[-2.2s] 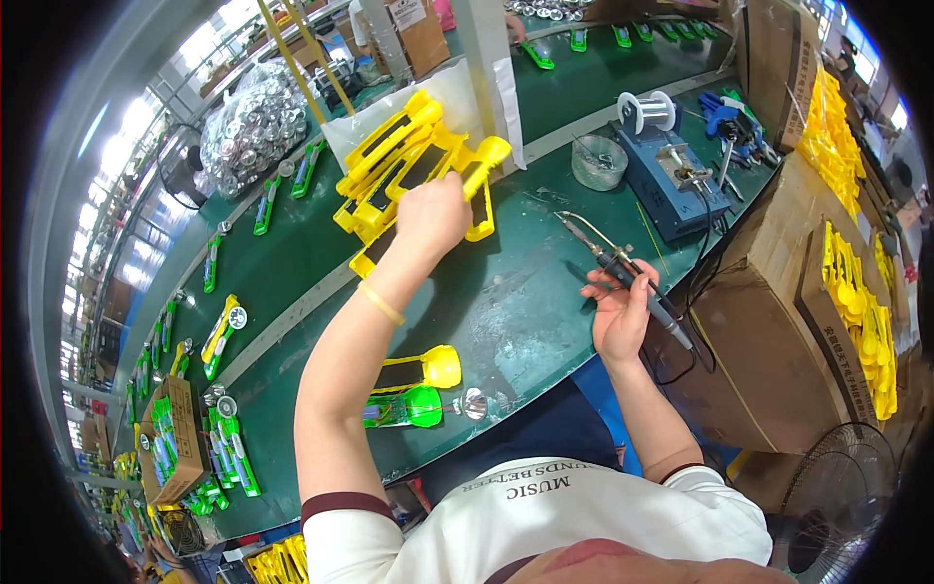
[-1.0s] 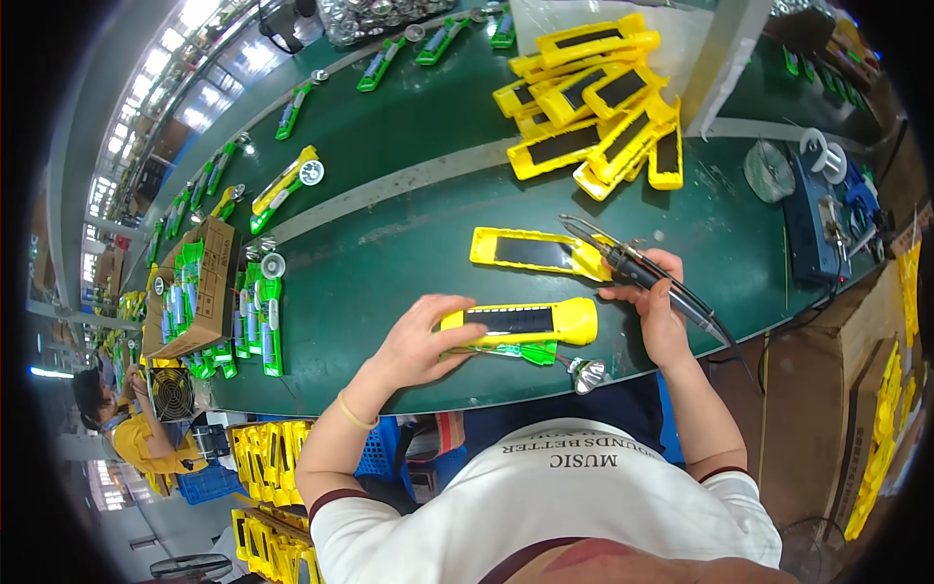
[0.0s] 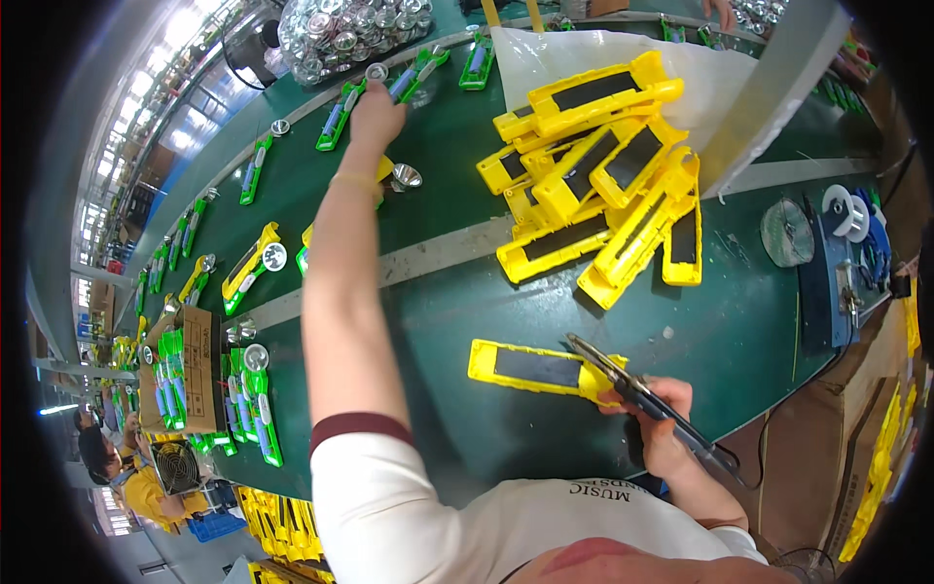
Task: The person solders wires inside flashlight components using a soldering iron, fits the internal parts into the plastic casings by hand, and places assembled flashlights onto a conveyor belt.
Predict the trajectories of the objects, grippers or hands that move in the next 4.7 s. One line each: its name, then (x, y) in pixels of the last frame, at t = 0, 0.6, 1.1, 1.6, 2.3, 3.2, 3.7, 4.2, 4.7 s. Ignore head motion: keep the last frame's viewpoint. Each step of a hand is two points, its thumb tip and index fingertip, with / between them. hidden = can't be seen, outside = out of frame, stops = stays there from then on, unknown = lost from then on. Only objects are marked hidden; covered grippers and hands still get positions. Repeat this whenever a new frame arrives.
soldering iron with solder feed tube: (649, 403) (649, 383) (712, 394) (664, 426) (640, 440) (647, 436) (642, 438) (653, 437) (643, 444)
yellow flashlight casing with solar panel: (544, 369) (534, 389) (531, 374) stops
green flashlight body with battery and reflector: (413, 76) (515, 444) (507, 434) (523, 432) (523, 426) (525, 424) (520, 427) (521, 425) (517, 419)
left hand: (398, 112)/(373, 96) (482, 449)/(468, 408) (437, 456)/(329, 384) (523, 428)/(525, 413) (512, 430)/(513, 427) (512, 428)/(514, 425) (515, 432)/(514, 424) (508, 444)/(515, 437) (502, 444)/(523, 437)
right hand: (663, 427)/(645, 389) (673, 391)/(643, 360) (734, 405)/(720, 378) (674, 431)/(679, 408) (633, 444)/(654, 426) (638, 442)/(654, 421) (633, 441)/(649, 422) (653, 442)/(666, 422) (637, 446)/(653, 430)

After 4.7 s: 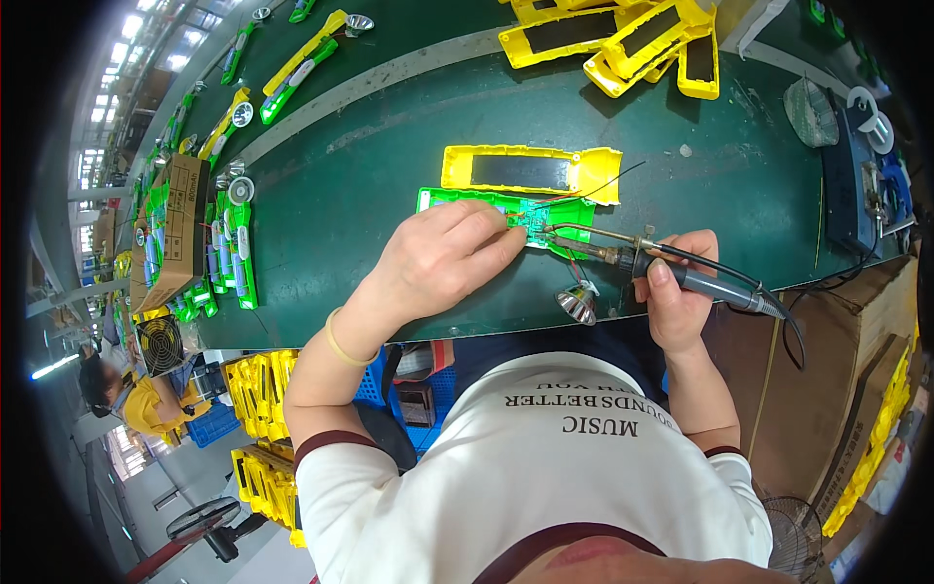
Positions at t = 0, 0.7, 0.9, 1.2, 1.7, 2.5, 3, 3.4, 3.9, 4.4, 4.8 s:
soldering iron with solder feed tube: (660, 269) (708, 212) (694, 153) (727, 183) (723, 224) (683, 218) (731, 188) (686, 161) (668, 175) (620, 200) (602, 206)
yellow flashlight casing with solar panel: (531, 172) (531, 172) (534, 167) (536, 175) (536, 175) (536, 175) (536, 175) (539, 190) (544, 204) (518, 189) (516, 188)
left hand: (491, 247)/(515, 235) (494, 250)/(520, 235) (522, 243)/(534, 211) (562, 206)/(564, 185) (553, 195)/(550, 187) (554, 211)/(556, 202) (567, 205)/(569, 196) (570, 210)/(569, 201) (503, 195)/(505, 174) (468, 184)/(473, 176) (461, 189)/(465, 180)
right hand: (652, 267)/(671, 256) (744, 230)/(723, 199) (734, 162)/(688, 128) (775, 209)/(730, 151) (728, 215)/(732, 209) (662, 214)/(682, 205) (740, 187)/(731, 170) (695, 163)/(680, 144) (678, 170)/(673, 151) (604, 196)/(632, 184) (575, 205)/(600, 192)

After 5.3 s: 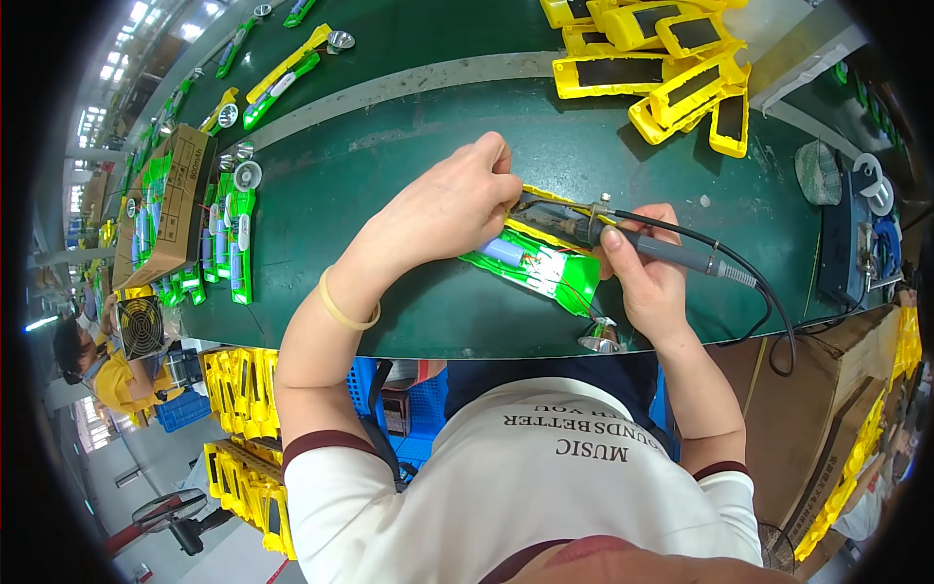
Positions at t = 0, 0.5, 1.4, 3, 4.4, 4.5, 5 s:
soldering iron with solder feed tube: (628, 241) (788, 194) (725, 196) (707, 274) (689, 310) (673, 302) (658, 309)
yellow flashlight casing with solar panel: (549, 218) (360, 29) stops
yellow flashlight casing with solar panel: (696, 85) (696, 85) (641, 193) (601, 217) (528, 194) stops
green flashlight body with battery and reflector: hidden outside hidden outside (545, 258) (546, 254) (544, 250)
left hand: (496, 212)/(502, 205) (495, 214)/(499, 208) (510, 200)/(509, 192) outside (536, 265)/(546, 254) (534, 262)/(539, 254) (521, 256)/(525, 248)
right hand: (607, 236)/(628, 225) (808, 216)/(795, 182) (724, 199)/(727, 151) (724, 304)/(713, 262) (693, 309)/(702, 288) (672, 303)/(689, 287) (637, 306)/(666, 294)

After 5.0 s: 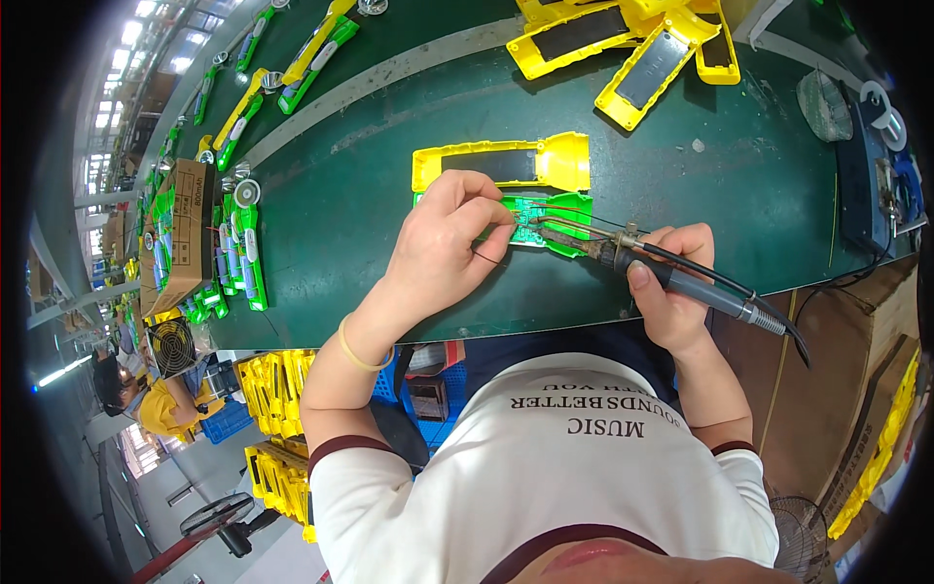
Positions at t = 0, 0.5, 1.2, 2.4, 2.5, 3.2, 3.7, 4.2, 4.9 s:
soldering iron with solder feed tube: (652, 270) (673, 262) (667, 269) (667, 271) (676, 269) (736, 256) (729, 261) (695, 266) (711, 260)
green flashlight body with battery and reflector: (514, 220) (513, 222) (502, 218) (511, 220) (512, 221) (480, 252) stops
left hand: (500, 229)/(500, 220) (503, 228)/(502, 220) (474, 265)/(470, 255) (490, 248)/(517, 236) (490, 248)/(516, 237) (581, 222)/(588, 210) (519, 200)/(518, 188) (528, 222)/(533, 213) (539, 229)/(533, 222)
right hand: (628, 268)/(660, 252) (664, 267)/(682, 243) (660, 275)/(679, 250) (658, 271)/(677, 253) (671, 269)/(687, 252) (743, 258)/(745, 238) (739, 259)/(737, 245) (691, 267)/(709, 250) (718, 263)/(727, 242)

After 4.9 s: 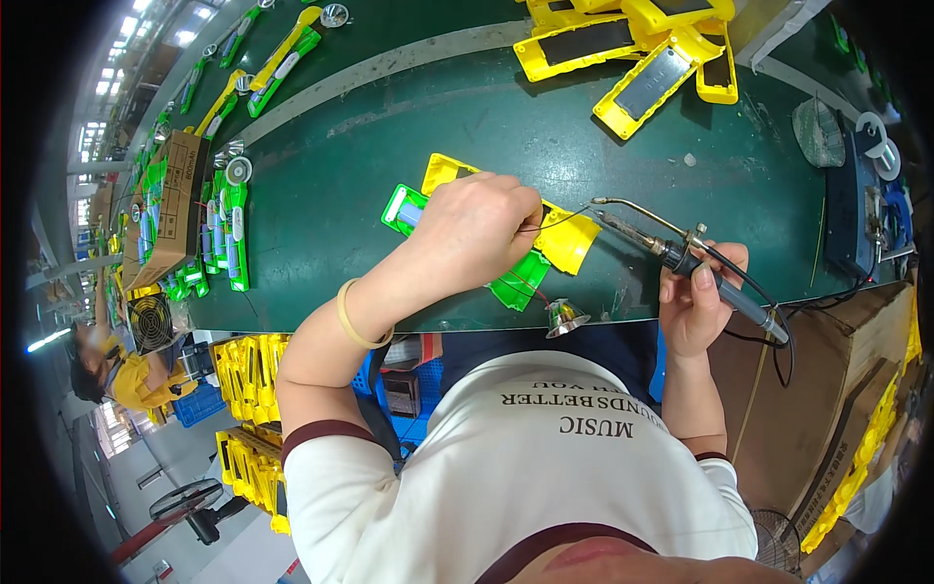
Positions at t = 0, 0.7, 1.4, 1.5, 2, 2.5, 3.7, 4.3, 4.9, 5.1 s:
soldering iron with solder feed tube: (695, 270) (695, 276) (651, 276) (647, 272) (686, 271) (659, 242) (586, 234) (608, 237) (590, 240) (584, 243)
left hand: (526, 229)/(521, 221) (519, 223)/(512, 212) (513, 227)/(517, 218) (513, 227)/(516, 218) (516, 222)/(514, 216) (517, 224)/(513, 219) (439, 197)/(444, 188) (467, 199)/(461, 194) (460, 199)/(457, 195) (459, 200)/(456, 194)
right hand: (701, 273)/(711, 254) (695, 272)/(707, 257) (627, 273)/(655, 260) (623, 270)/(651, 256) (667, 269)/(683, 251) (639, 229)/(655, 210) (563, 228)/(594, 216) (585, 226)/(608, 218) (566, 238)/(595, 227) (561, 242)/(591, 231)

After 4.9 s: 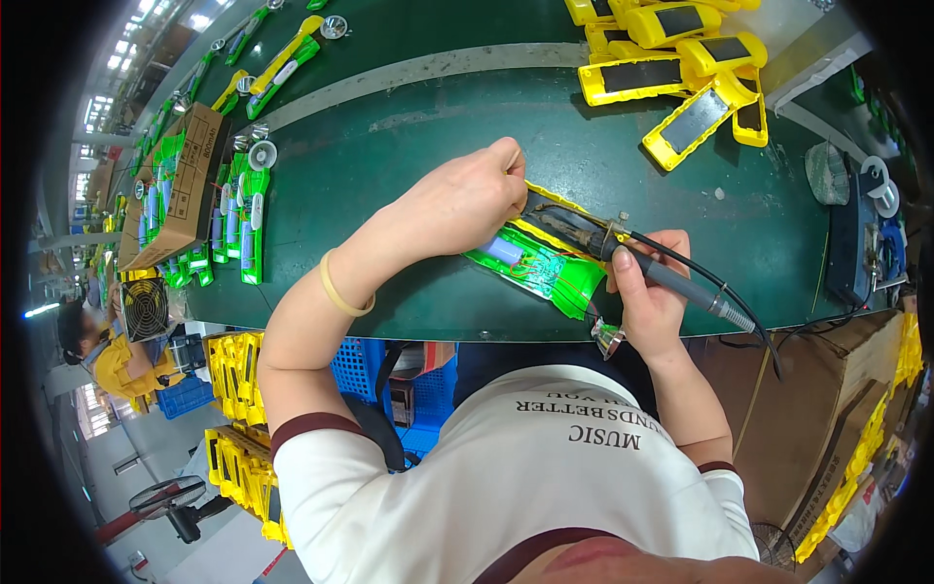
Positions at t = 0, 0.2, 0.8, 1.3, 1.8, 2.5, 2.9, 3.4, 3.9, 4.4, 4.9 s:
soldering iron with solder feed tube: (635, 260) (630, 262) (667, 275) (730, 282) (738, 286) (741, 293) (735, 295) (737, 289) (800, 311) (805, 295) (751, 289)
yellow flashlight casing with solar panel: (558, 225) (558, 225) (567, 229) (573, 230) (572, 230) outside outside stops
green flashlight body with battery and reflector: (533, 266) (533, 266) (533, 266) (533, 266) (533, 266) (415, 9) (393, 15) stops
green flashlight body with battery and reflector: hidden hidden hidden hidden hidden outside outside (453, 48) (725, 191) (583, 215) (590, 221)
yellow flashlight casing with solar panel: (696, 121) (696, 121) (696, 121) (696, 121) (696, 121) (696, 121) (696, 121) (696, 121) (701, 114) (593, 167) (589, 167)
left hand: (511, 209)/(509, 205) (510, 210)/(508, 203) (510, 208)/(509, 205) (507, 209)/(507, 204) (520, 212)/(532, 187) (434, 5)/outside outside (434, 123)/(424, 82) (658, 210)/(674, 166) (505, 230)/(539, 175) (547, 235)/(564, 208)
right hand: (614, 257)/(638, 248) (611, 260)/(635, 251) (651, 268)/(671, 257) (732, 276)/(733, 262) (743, 282)/(741, 267) (750, 289)/(742, 273) (746, 306)/(738, 289) (743, 287)/(741, 276) (807, 311)/(801, 299) (814, 312)/(799, 293) (771, 300)/(761, 277)

